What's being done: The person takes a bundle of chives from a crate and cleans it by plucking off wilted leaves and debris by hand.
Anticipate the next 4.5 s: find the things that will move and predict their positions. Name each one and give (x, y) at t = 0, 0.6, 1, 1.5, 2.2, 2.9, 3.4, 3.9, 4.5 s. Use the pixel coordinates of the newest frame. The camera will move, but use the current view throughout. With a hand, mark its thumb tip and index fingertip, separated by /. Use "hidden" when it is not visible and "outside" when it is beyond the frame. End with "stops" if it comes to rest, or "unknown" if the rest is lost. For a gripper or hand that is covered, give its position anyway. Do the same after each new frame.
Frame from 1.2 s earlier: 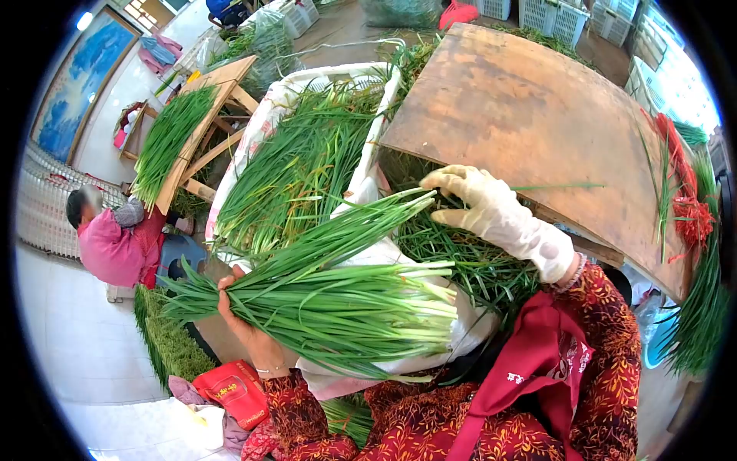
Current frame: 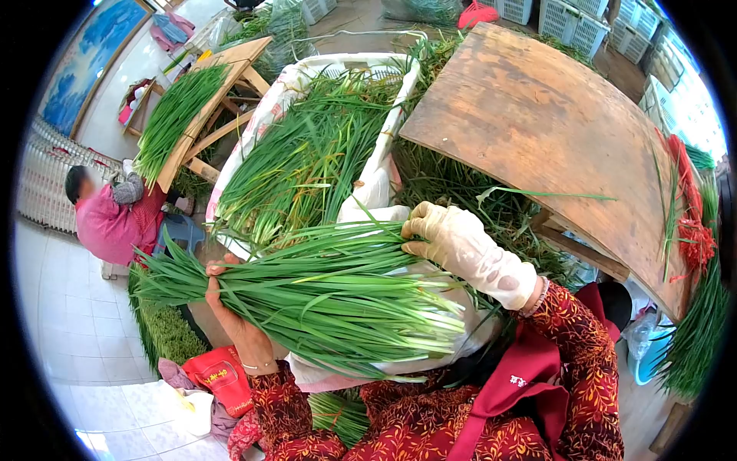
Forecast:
wilted chive leaf: hidden (455, 179) (516, 180) (573, 204) hidden hidden hidden hidden hidden
left hand: (214, 282)/(213, 268) (217, 276)/(219, 267) (221, 275)/(223, 264) (226, 283)/(227, 262) (223, 287)/(225, 285) stops
right hand: (409, 248)/(410, 235) (442, 212)/(439, 217) (502, 196)/(494, 195) (609, 186)/(600, 179) (477, 231)/(466, 245) (404, 229)/(405, 219) (499, 240)/(506, 235) (434, 245)/(434, 238) (434, 237)/(437, 237)

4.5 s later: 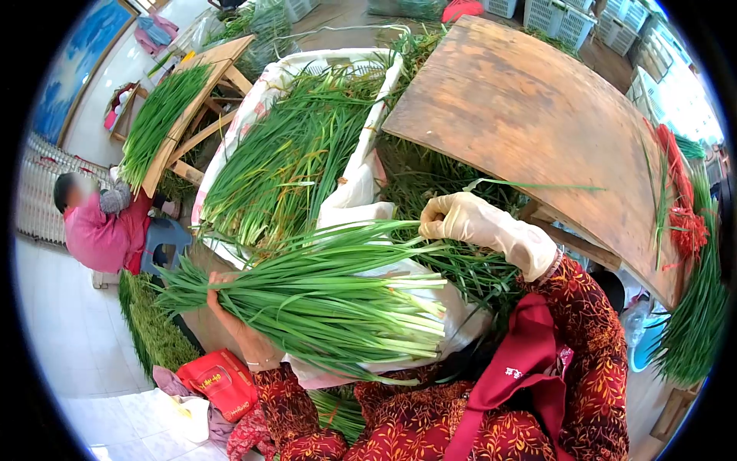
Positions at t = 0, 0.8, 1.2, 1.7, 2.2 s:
bundle of green chives: (313, 302) (277, 282) (242, 233) (233, 190) (468, 108)
left hand: (214, 286)/(214, 286) (172, 267)/(176, 269) (102, 183)/(107, 184) (84, 125)/(89, 125) unknown
right hand: (421, 231)/(424, 231) (486, 234)/(493, 232) (428, 232)/(418, 209) (494, 205)/(497, 198) (602, 122)/(554, 107)

